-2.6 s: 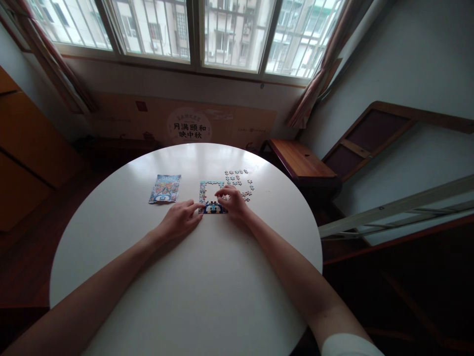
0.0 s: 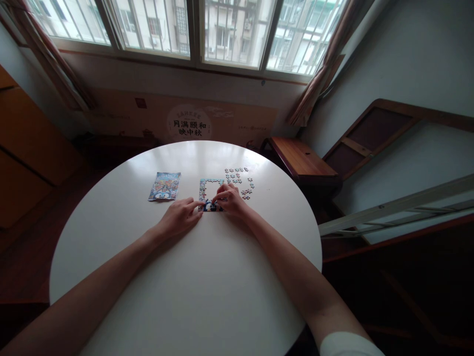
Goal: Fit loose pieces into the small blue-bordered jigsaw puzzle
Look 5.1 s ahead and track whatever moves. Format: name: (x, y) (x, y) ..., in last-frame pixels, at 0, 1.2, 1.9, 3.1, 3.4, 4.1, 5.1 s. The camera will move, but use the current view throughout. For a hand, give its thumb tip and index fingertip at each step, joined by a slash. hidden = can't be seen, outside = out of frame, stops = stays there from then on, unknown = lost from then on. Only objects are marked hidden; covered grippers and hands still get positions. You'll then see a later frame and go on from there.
right hand: (217, 200)/(211, 203) (227, 193)/(219, 199) (224, 196)/(213, 201) (220, 199)/(209, 203) (224, 196)/(210, 200) stops

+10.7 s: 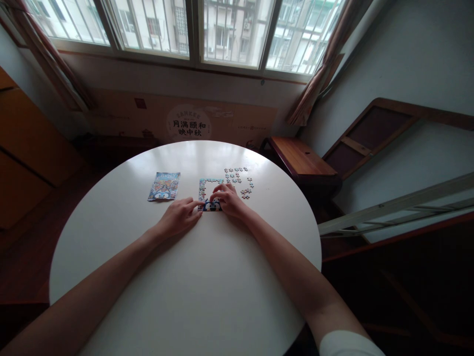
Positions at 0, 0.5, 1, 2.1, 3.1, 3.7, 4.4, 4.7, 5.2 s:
right hand: (220, 198)/(210, 203) (223, 198)/(212, 202) (222, 197)/(212, 202) (218, 194)/(210, 192) (217, 192)/(212, 186) unknown

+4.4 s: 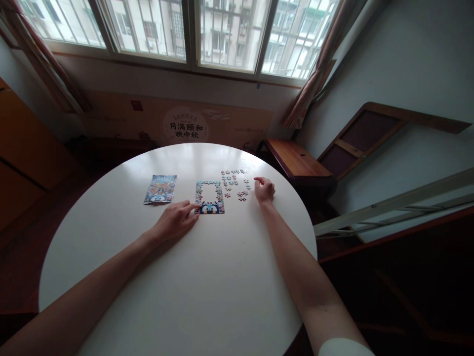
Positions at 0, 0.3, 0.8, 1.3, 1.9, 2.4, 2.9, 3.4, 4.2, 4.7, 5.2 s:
right hand: (258, 182)/(253, 180) (258, 183)/(254, 180) (257, 183)/(253, 181) (256, 183)/(252, 182) (255, 184)/(251, 182) (255, 184)/(251, 183) (255, 184)/(251, 183) (255, 184)/(251, 183) (256, 183)/(255, 182) (245, 192)/(250, 191) unknown

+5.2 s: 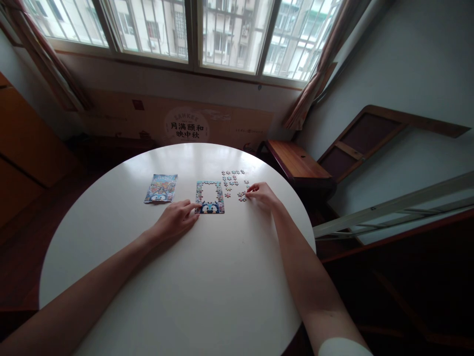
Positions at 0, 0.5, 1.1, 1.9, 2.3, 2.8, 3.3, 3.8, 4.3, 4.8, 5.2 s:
multicolored jigsaw piece: (244, 189) (243, 185) (210, 197) stops

